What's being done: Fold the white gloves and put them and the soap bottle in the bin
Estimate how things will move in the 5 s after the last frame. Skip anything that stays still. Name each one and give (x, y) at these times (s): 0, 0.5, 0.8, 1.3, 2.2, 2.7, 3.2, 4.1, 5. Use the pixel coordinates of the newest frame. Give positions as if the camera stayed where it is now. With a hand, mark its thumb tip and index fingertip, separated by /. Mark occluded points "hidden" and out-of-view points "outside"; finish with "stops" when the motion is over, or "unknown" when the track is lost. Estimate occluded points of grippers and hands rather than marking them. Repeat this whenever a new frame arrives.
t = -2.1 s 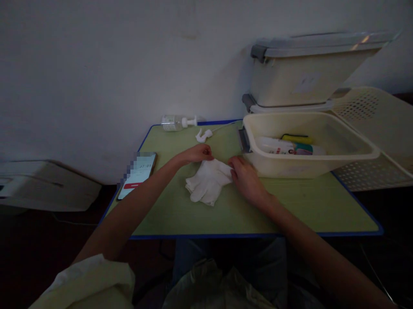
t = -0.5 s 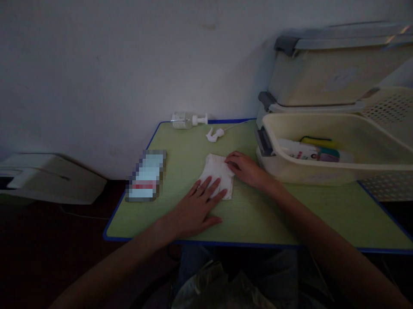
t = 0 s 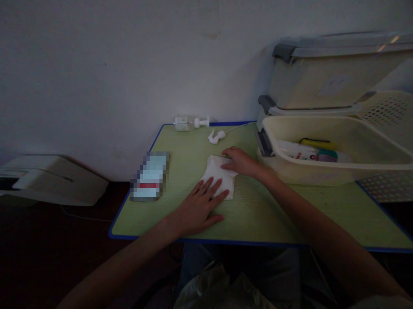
right hand: (223, 164)/(221, 157) (221, 158)/(222, 158) (218, 159)/(219, 158) (220, 173)/(221, 170) (244, 173)/(236, 169) (246, 180)/(237, 180) (238, 164)/(238, 168) (237, 163)/(234, 161) (228, 168)/(224, 169)

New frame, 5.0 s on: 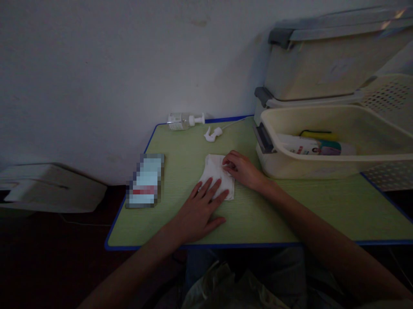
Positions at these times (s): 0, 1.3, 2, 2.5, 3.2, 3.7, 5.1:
white gloves: (219, 176) (217, 175) (214, 183) (213, 185) (213, 184) (215, 186) (220, 185)
right hand: (226, 167)/(223, 167) (226, 165)/(216, 158) (220, 179)/(214, 178) (218, 184)/(214, 184) (221, 200)/(211, 187) (222, 220)/(217, 195) (211, 207)/(216, 175)

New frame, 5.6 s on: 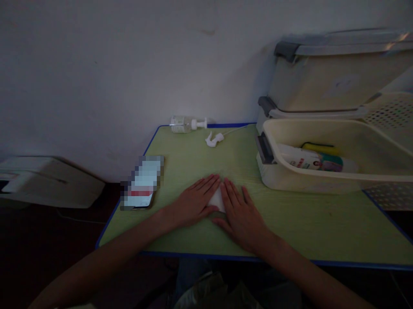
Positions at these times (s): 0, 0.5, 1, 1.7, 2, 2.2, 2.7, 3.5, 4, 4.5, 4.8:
white gloves: (217, 196) (217, 196) (217, 197) (219, 196) (217, 195) (218, 194) (215, 193) (217, 209) (214, 211) (219, 220) (219, 219)
left hand: (220, 209)/(221, 182) (219, 209)/(220, 183) (220, 208)/(220, 181) (213, 200)/(218, 181) (214, 203)/(214, 173) (214, 203)/(210, 168) (209, 201)/(208, 179) (211, 221)/(213, 218) (215, 238)/(219, 215) (227, 245)/(224, 227) (218, 242)/(222, 232)
right hand: (211, 217)/(219, 185) (213, 217)/(217, 187) (211, 219)/(216, 187) (224, 204)/(218, 183) (224, 205)/(220, 176) (223, 205)/(218, 176) (227, 201)/(218, 186) (237, 195)/(221, 192) (227, 214)/(220, 212) (233, 231)/(225, 225) (233, 228)/(225, 225)

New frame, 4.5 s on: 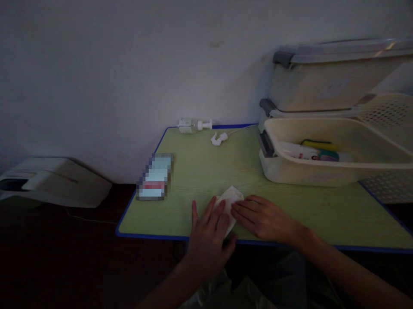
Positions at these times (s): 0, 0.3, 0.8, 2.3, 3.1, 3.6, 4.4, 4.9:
white gloves: (226, 209) (226, 208) (224, 206) (224, 207) (221, 207) (222, 208) (229, 193) (246, 171)
left hand: (234, 231)/(230, 215) (226, 227)/(229, 219) (215, 211)/(221, 213) (212, 213)/(216, 210) (209, 207)/(206, 206) (209, 207)/(207, 211) (220, 184)/(221, 175) (232, 164)/(245, 160)
right hand: (240, 216)/(232, 213) (240, 215)/(232, 214) (231, 198)/(225, 203) (231, 195)/(233, 198) (227, 193)/(227, 190) (229, 195)/(233, 195) (242, 190)/(236, 190) (266, 168)/(258, 172)

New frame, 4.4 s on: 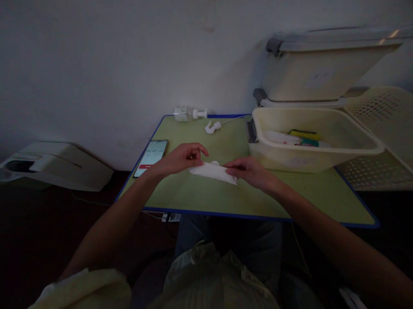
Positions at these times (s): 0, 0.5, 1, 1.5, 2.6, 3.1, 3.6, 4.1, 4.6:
white gloves: (214, 173) (225, 150) (256, 135) (291, 124) hidden (284, 155) (281, 156) (284, 158) (285, 154)
left hand: (206, 164)/(208, 157) (213, 143)/(225, 141) (245, 127)/(254, 130) (280, 114)/(290, 121) unknown
right hand: (225, 170)/(221, 171) (242, 148)/(237, 152) (277, 128)/(262, 130) (310, 117)/(298, 120) unknown

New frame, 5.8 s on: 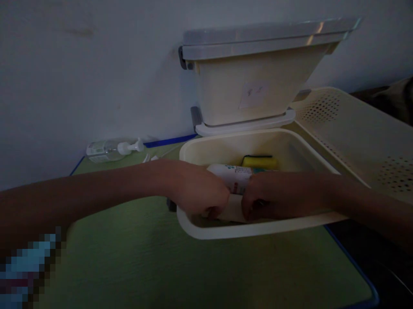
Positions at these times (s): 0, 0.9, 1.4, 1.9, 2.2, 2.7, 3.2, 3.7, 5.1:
white spray trigger head with tube: (150, 160) (150, 160) (150, 160) (150, 160) (150, 160) (150, 160) (148, 170) (140, 170) (99, 170)
right hand: (255, 212)/(251, 227) (303, 220)/(297, 224) (299, 216)/(299, 219) (284, 228)/(285, 208) outside (143, 188)/(146, 177) (152, 174)/(156, 170) (147, 177)/(150, 168) (79, 217)/(73, 216)

